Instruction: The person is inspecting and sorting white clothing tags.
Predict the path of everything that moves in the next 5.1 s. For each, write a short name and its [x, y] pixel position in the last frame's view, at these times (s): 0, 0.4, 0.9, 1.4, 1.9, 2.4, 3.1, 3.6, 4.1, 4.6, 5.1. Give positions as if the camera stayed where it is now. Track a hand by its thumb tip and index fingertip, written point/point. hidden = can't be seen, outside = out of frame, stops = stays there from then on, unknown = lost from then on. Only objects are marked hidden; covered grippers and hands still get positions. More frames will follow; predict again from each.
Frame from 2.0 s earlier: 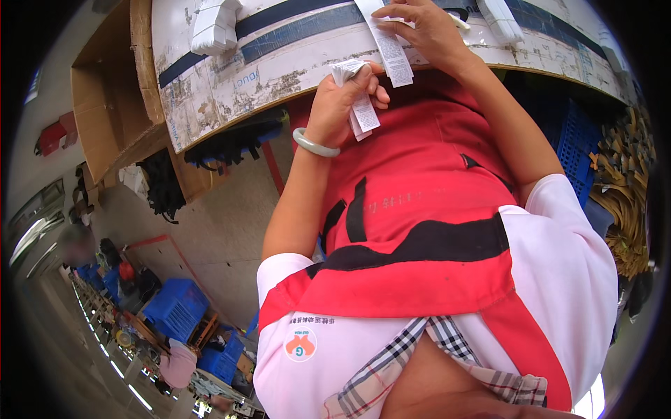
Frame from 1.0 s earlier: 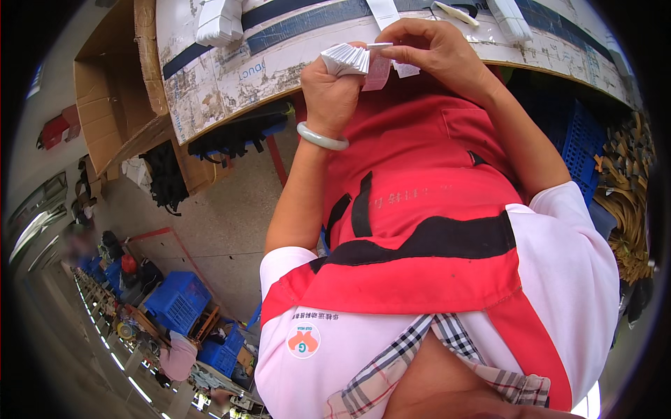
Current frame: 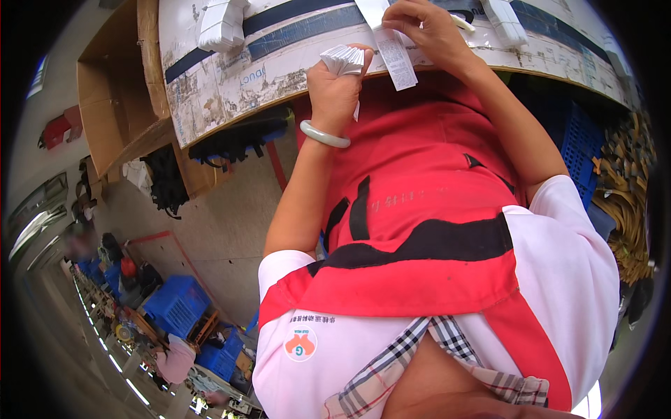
bundle of folded white tags: [344, 61] [352, 55] [342, 63] [349, 67] [365, 98] [365, 100] [367, 102] [376, 110] [346, 48] [347, 43] [344, 57]
white clothing tag: [391, 47] [386, 60] [376, 56] [387, 81] [375, 108] [381, 118] hidden hidden hidden hidden hidden
left hand: [372, 58]/[367, 52] [374, 52]/[366, 36] [371, 58]/[366, 46] [374, 61]/[375, 58] [392, 88]/[391, 82] [391, 98]/[390, 88] [386, 97]/[389, 99] [399, 113]/[400, 120] [363, 51]/[369, 47] [358, 46]/[368, 37] [371, 56]/[370, 48]
right hand: [390, 23]/[393, 20] [391, 32]/[391, 29] [388, 51]/[382, 43] [391, 62]/[390, 64] [382, 74]/[380, 68] [378, 82]/[376, 75] [385, 96]/[382, 83] [388, 106]/[390, 103] [410, 11]/[406, 3] [451, 19]/[452, 12] [390, 36]/[385, 29]

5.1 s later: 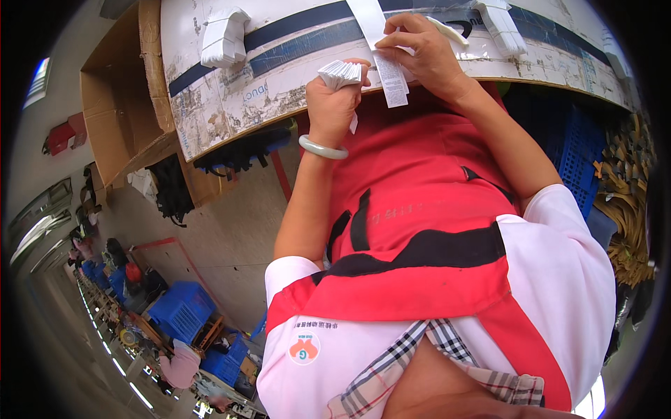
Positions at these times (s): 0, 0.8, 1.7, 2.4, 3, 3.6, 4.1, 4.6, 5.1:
bundle of folded white tags: [341, 74] [343, 91] [351, 98] [357, 100] [342, 87] [343, 96] [357, 122] [375, 132] [365, 116]
white clothing tag: [385, 58] [378, 96] [382, 102] hidden hidden hidden hidden hidden hidden
white clothing tag: hidden hidden hidden [381, 49] [371, 85] [370, 122] [374, 142] hidden hidden
left hand: [367, 73]/[366, 64] [369, 91]/[365, 77] [371, 96]/[370, 88] [376, 92]/[384, 92] [362, 89]/[359, 72] [358, 78]/[375, 85] [378, 106]/[382, 106] [393, 139]/[395, 142] [390, 118]/[395, 121]
right hand: [385, 51]/[380, 44] [384, 80]/[381, 75] [387, 94]/[386, 91] [380, 42]/[377, 33] [384, 72]/[379, 66] [379, 92]/[376, 94] [382, 119]/[364, 92] [389, 140]/[373, 118] [377, 50]/[373, 42]

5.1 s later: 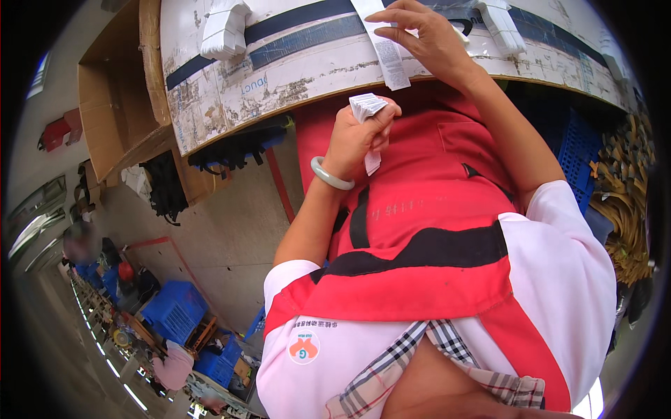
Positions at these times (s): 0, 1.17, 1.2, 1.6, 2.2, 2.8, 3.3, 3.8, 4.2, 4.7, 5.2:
bundle of folded white tags: [368, 109] [338, 67] [338, 68] [341, 75] [341, 77] [352, 91] [339, 69] [342, 63] [340, 69] [337, 77] [357, 93]
white clothing tag: [385, 44] [372, 69] [372, 69] [372, 70] [376, 84] [370, 116] hidden hidden hidden hidden hidden
white clothing tag: hidden hidden hidden hidden hidden hidden [385, 54] [373, 65] [374, 68] [381, 101] [368, 120]
left hand: [393, 111]/[397, 115] [362, 68]/[359, 54] [362, 69]/[360, 57] [369, 72]/[364, 60] [368, 74]/[368, 67] [367, 77]/[381, 78] [364, 71]/[364, 67] [358, 70]/[361, 52] [366, 69]/[363, 58] [364, 69]/[371, 73] [376, 82]/[380, 77]
right hand: [381, 43]/[378, 36] [382, 44]/[374, 35] [384, 45]/[377, 35] [385, 61]/[380, 55] [384, 69]/[380, 65] [381, 39]/[380, 35] [385, 33]/[388, 28] [385, 46]/[384, 38] [384, 58]/[378, 52] [385, 84]/[386, 86] [382, 74]/[371, 63]

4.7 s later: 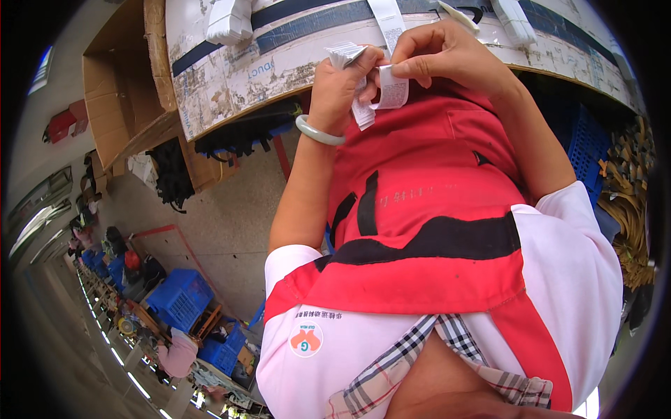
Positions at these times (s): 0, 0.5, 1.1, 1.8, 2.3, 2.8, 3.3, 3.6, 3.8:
bundle of folded white tags: [348, 61] [368, 78] [366, 74] [301, 77] [327, 73] [334, 74] [339, 76] [344, 77] [345, 81]
white clothing tag: [392, 86] [380, 105] hidden hidden hidden hidden hidden hidden hidden
white clothing tag: hidden [328, 29] [324, 45] [342, 67] [363, 64] [371, 71] [375, 80] [379, 88] [394, 106]
left hand: [375, 53]/[382, 58] [387, 66]/[392, 63] [391, 69]/[391, 69] [325, 66]/[316, 50] [347, 77]/[349, 59] [356, 78]/[357, 60] [357, 84]/[360, 64] [360, 80]/[364, 63] [369, 78]/[372, 73]
right hand: [397, 68]/[398, 70] [394, 59]/[382, 48] [331, 33]/[339, 26] [339, 67]/[345, 64] [369, 64]/[365, 52] [382, 61]/[375, 55] [382, 66]/[374, 58] [382, 67]/[378, 61] [396, 86]/[398, 88]

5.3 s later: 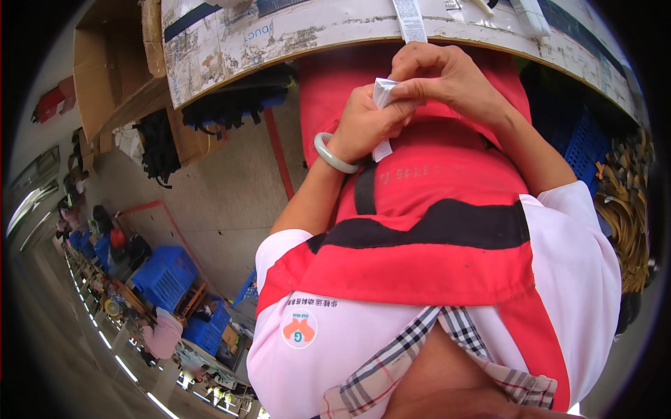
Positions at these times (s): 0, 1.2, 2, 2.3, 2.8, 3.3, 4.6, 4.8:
bundle of folded white tags: [386, 98] [360, 42] [352, 34] [353, 34] [364, 46] [350, 26] [364, 40] [355, 33]
white clothing tag: hidden [401, 1] [387, 44] [405, 59] hidden hidden hidden hidden
white clothing tag: hidden hidden hidden hidden [398, 5] [385, 37] [384, 69] hidden
left hand: [412, 102]/[413, 104] [391, 45]/[391, 42] [380, 39]/[378, 25] [382, 30]/[386, 32] [384, 29]/[393, 33] [376, 29]/[374, 16] [387, 27]/[396, 30] [383, 27]/[387, 26]
right hand: [399, 97]/[388, 83] outside [401, 26]/[396, 22] [409, 35]/[406, 38] outside [401, 11]/[394, 3] outside outside

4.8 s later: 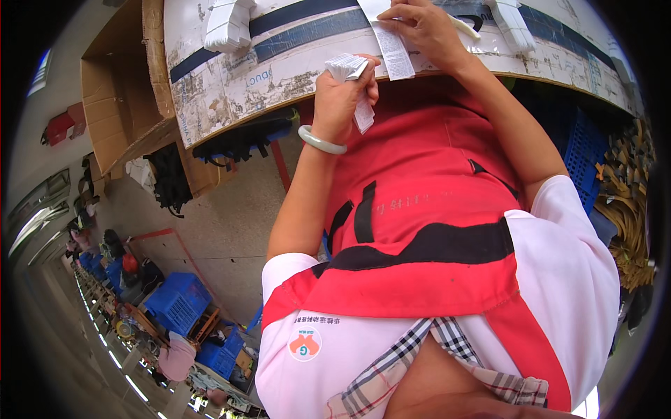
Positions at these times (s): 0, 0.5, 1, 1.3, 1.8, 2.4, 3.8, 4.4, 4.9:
bundle of folded white tags: [349, 73] [346, 69] [345, 78] [363, 93] [362, 92] [368, 103] [380, 142] [375, 135] [380, 131]
white clothing tag: [388, 40] [381, 74] [385, 96] [374, 117] hidden hidden hidden hidden hidden
left hand: [374, 66]/[379, 63] [370, 67]/[368, 58] [360, 59]/[373, 64] [371, 68]/[390, 75] [382, 82]/[387, 78] [393, 98]/[391, 98] [367, 105]/[399, 123] [389, 120]/[399, 129] [399, 130]/[399, 131]
right hand: [387, 25]/[387, 19] [390, 54]/[385, 51] [383, 77]/[383, 77] [381, 68]/[376, 66] [376, 89]/[372, 67] [392, 88]/[391, 84] [401, 115]/[399, 108] [396, 120]/[396, 111] [395, 126]/[394, 107]

